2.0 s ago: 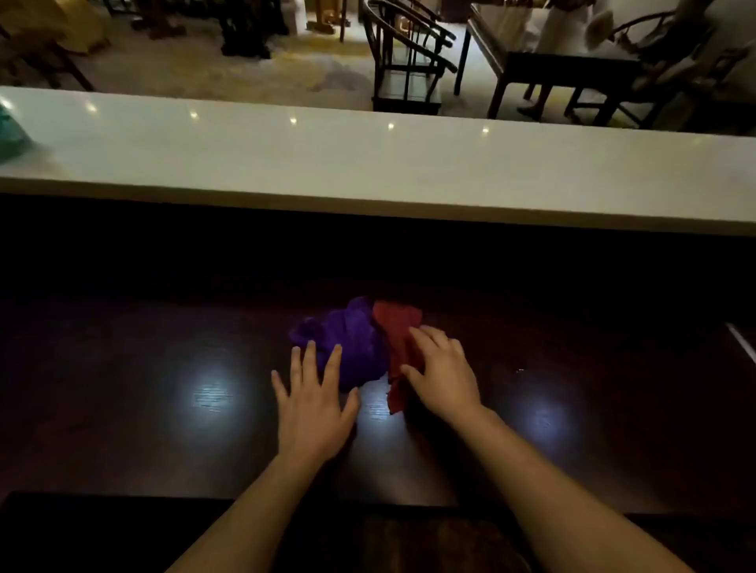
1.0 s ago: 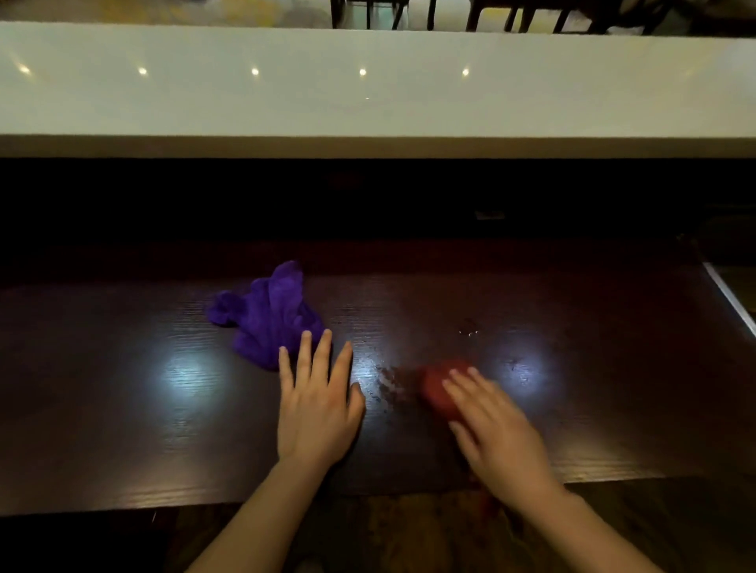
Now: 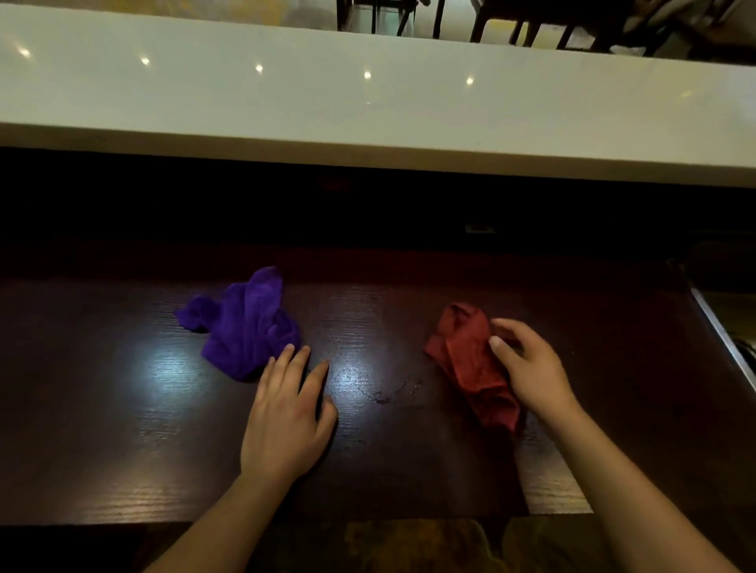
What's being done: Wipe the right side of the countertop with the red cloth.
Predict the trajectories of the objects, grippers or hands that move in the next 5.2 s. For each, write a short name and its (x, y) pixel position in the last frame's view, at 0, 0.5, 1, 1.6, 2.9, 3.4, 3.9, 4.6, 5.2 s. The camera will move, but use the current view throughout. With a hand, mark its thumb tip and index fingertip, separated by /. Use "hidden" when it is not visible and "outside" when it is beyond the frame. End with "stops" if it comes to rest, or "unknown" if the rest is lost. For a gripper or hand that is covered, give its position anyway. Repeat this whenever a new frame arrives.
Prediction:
red cloth: (472, 360) (426, 386) (412, 353) (469, 326) (585, 372) (603, 369) (583, 365) (529, 313) (541, 348)
left hand: (326, 396)/(319, 364) (325, 397)/(319, 366) (325, 397)/(321, 366) (324, 402)/(321, 375) (402, 408)/(393, 369) (401, 408)/(392, 372) stops
right hand: (492, 337)/(487, 320) (432, 412)/(430, 373) (420, 375)/(416, 344) (462, 342)/(474, 316) (585, 393)/(595, 367) (605, 388)/(611, 364) (589, 379)/(592, 355) (527, 324)/(525, 307) (543, 368)/(545, 346)

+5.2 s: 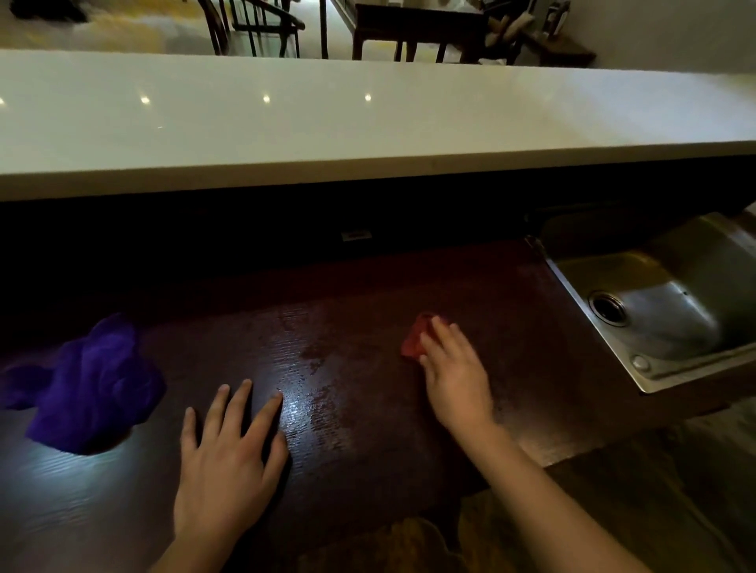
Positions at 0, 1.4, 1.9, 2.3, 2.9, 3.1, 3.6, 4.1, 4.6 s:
red cloth: (422, 340) (306, 356) (252, 326) (357, 319) (343, 352) (339, 379) (229, 451) (231, 441) (350, 423)
left hand: (279, 439)/(272, 403) (267, 435)/(263, 401) (250, 428)/(237, 390) (254, 427)/(245, 393) (248, 428)/(239, 396) (230, 426)/(226, 397) (195, 465)/(194, 426) (195, 465)/(189, 425) (207, 469)/(204, 428)
right hand: (425, 360)/(425, 337) (315, 376)/(309, 346) (262, 338)/(254, 316) (365, 337)/(365, 317) (333, 325)/(327, 315) (347, 336)/(339, 328) (246, 470)/(228, 425) (245, 465)/(227, 421) (369, 451)/(358, 410)

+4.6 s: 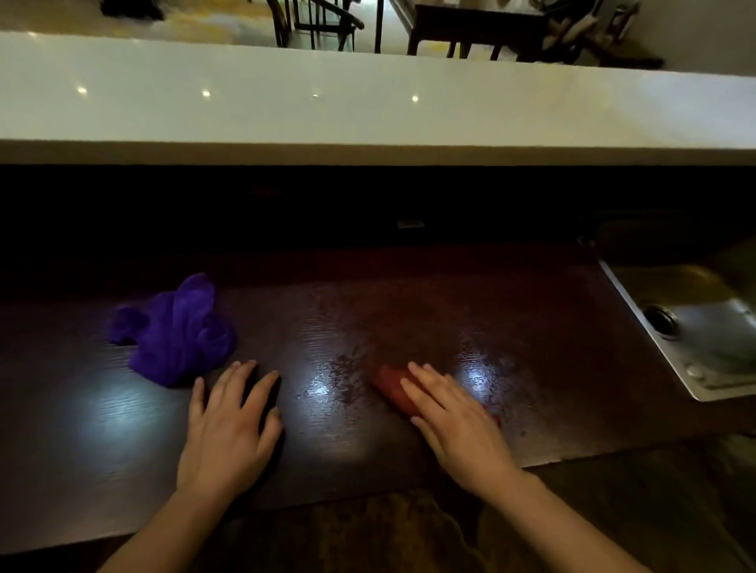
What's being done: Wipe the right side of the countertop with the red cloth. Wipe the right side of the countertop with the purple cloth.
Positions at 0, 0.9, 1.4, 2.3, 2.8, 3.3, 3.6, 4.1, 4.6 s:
red cloth: (399, 391) (476, 321) (414, 298) (416, 346) (354, 411) (262, 371) (271, 278) (295, 292) (295, 292)
purple cloth: (178, 333) (178, 333) (178, 333) (178, 333) (178, 333) (178, 333) (178, 333) (168, 327) (253, 355)
left hand: (274, 411)/(269, 379) (343, 396)/(334, 361) (335, 392)/(320, 361) (327, 387)/(308, 352) (304, 383)/(291, 348) (216, 423)/(213, 401) (214, 425)/(213, 404) (192, 422)/(186, 400) (190, 418)/(177, 388)
right hand: (416, 418)/(408, 380) (476, 347)/(486, 314) (410, 324)/(420, 290) (433, 374)/(425, 339) (380, 437)/(361, 399) (277, 388)/(264, 353) (285, 289)/(278, 266) (142, 360)/(127, 315) (221, 390)/(247, 336)

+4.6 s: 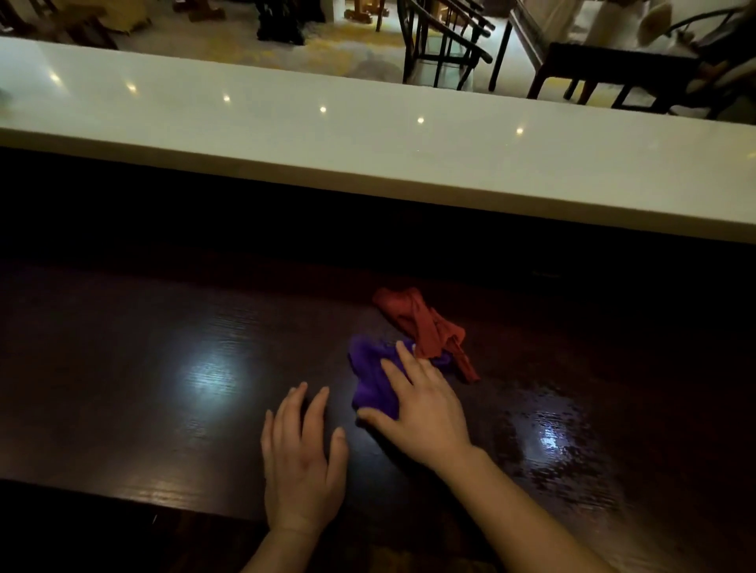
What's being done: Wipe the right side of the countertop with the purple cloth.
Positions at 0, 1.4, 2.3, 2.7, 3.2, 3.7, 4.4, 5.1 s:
purple cloth: (384, 378) (647, 494) (632, 478) (675, 487) (628, 443) (573, 395) (530, 412) (477, 326)
left hand: (338, 431)/(324, 396) (473, 444)/(462, 402) (475, 449)/(457, 412) (507, 458)/(498, 416) (511, 454)/(496, 416) (511, 456)/(498, 418) (504, 446)/(485, 407) (502, 445)/(484, 406)
right hand: (362, 409)/(384, 359) (643, 524)/(640, 494) (622, 509)/(620, 467) (671, 514)/(670, 476) (615, 469)/(612, 431) (560, 425)/(555, 390) (526, 454)/(510, 416) (474, 344)/(463, 321)

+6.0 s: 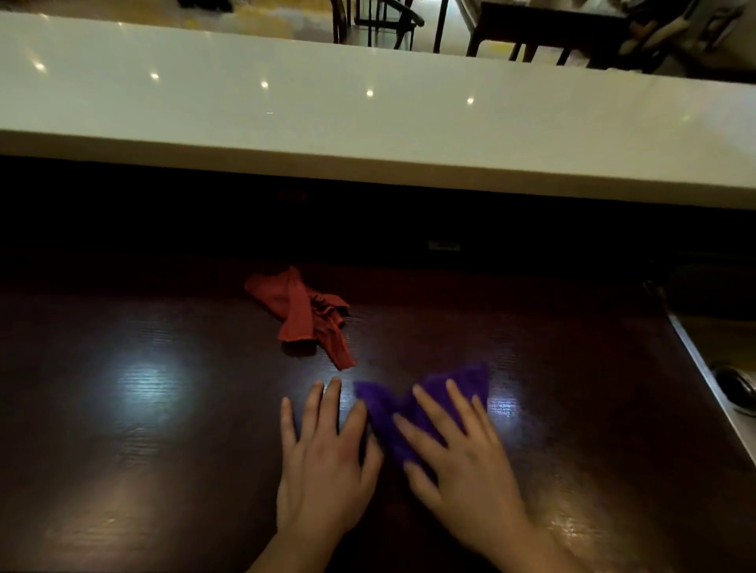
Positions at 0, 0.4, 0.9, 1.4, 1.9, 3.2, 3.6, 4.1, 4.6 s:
purple cloth: (425, 411) (495, 348) (521, 350) (542, 410) (600, 423) (356, 420) (404, 459) (529, 447) (543, 433)
left hand: (370, 445)/(362, 406) (367, 441)/(363, 403) (368, 441)/(362, 404) (370, 441)/(360, 405) (370, 443)/(361, 405) (160, 432)/(172, 395) (307, 445)/(309, 399) (429, 418)/(407, 378) (434, 415)/(417, 371)
right hand: (405, 466)/(396, 415) (465, 382)/(469, 348) (490, 376)/(494, 344) (525, 445)/(522, 403) (558, 436)/(571, 409) (341, 465)/(343, 419) (380, 506)/(384, 452) (510, 483)/(510, 436) (527, 476)/(522, 427)

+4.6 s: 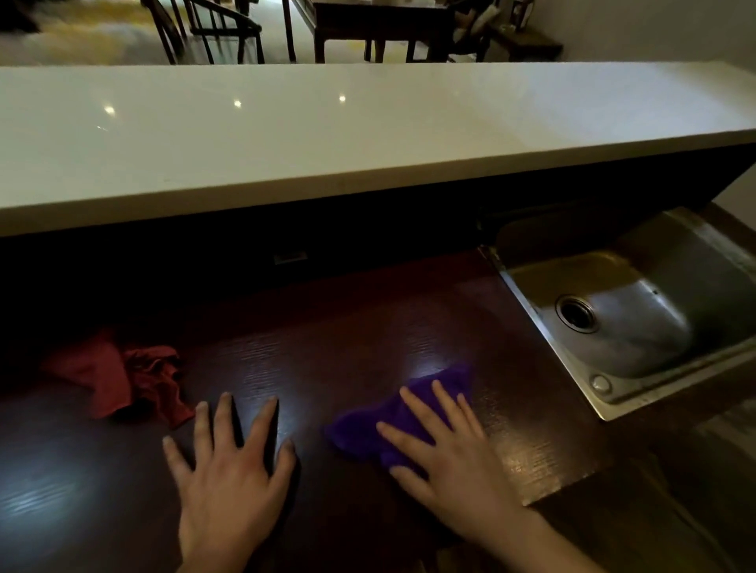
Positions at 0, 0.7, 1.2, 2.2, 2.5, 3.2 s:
purple cloth: (400, 419) (331, 358) (490, 344) (267, 445) (46, 514) (21, 426)
left hand: (288, 443)/(271, 400) (275, 446)/(253, 414) (274, 445)/(258, 418) outside outside outside
right hand: (392, 467)/(381, 421) (330, 395)/(321, 363) (470, 368)/(473, 340) (245, 506)/(247, 459) outside/(28, 529) outside/(28, 417)

